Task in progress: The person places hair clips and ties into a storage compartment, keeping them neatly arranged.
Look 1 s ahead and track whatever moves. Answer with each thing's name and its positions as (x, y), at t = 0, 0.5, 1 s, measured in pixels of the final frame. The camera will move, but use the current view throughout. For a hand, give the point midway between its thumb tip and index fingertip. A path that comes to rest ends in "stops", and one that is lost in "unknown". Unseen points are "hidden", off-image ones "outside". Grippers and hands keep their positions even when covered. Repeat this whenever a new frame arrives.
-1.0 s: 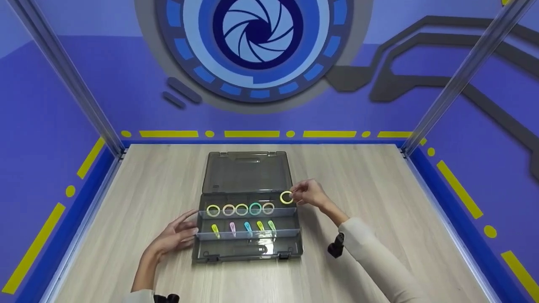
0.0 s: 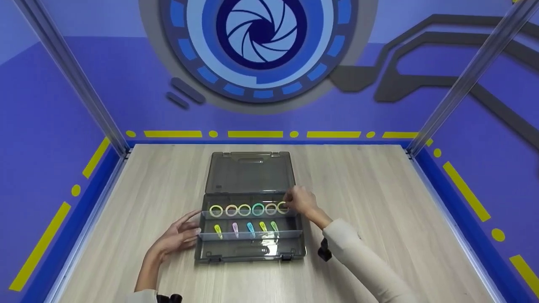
right hand: (289, 206) (290, 205) (303, 197)

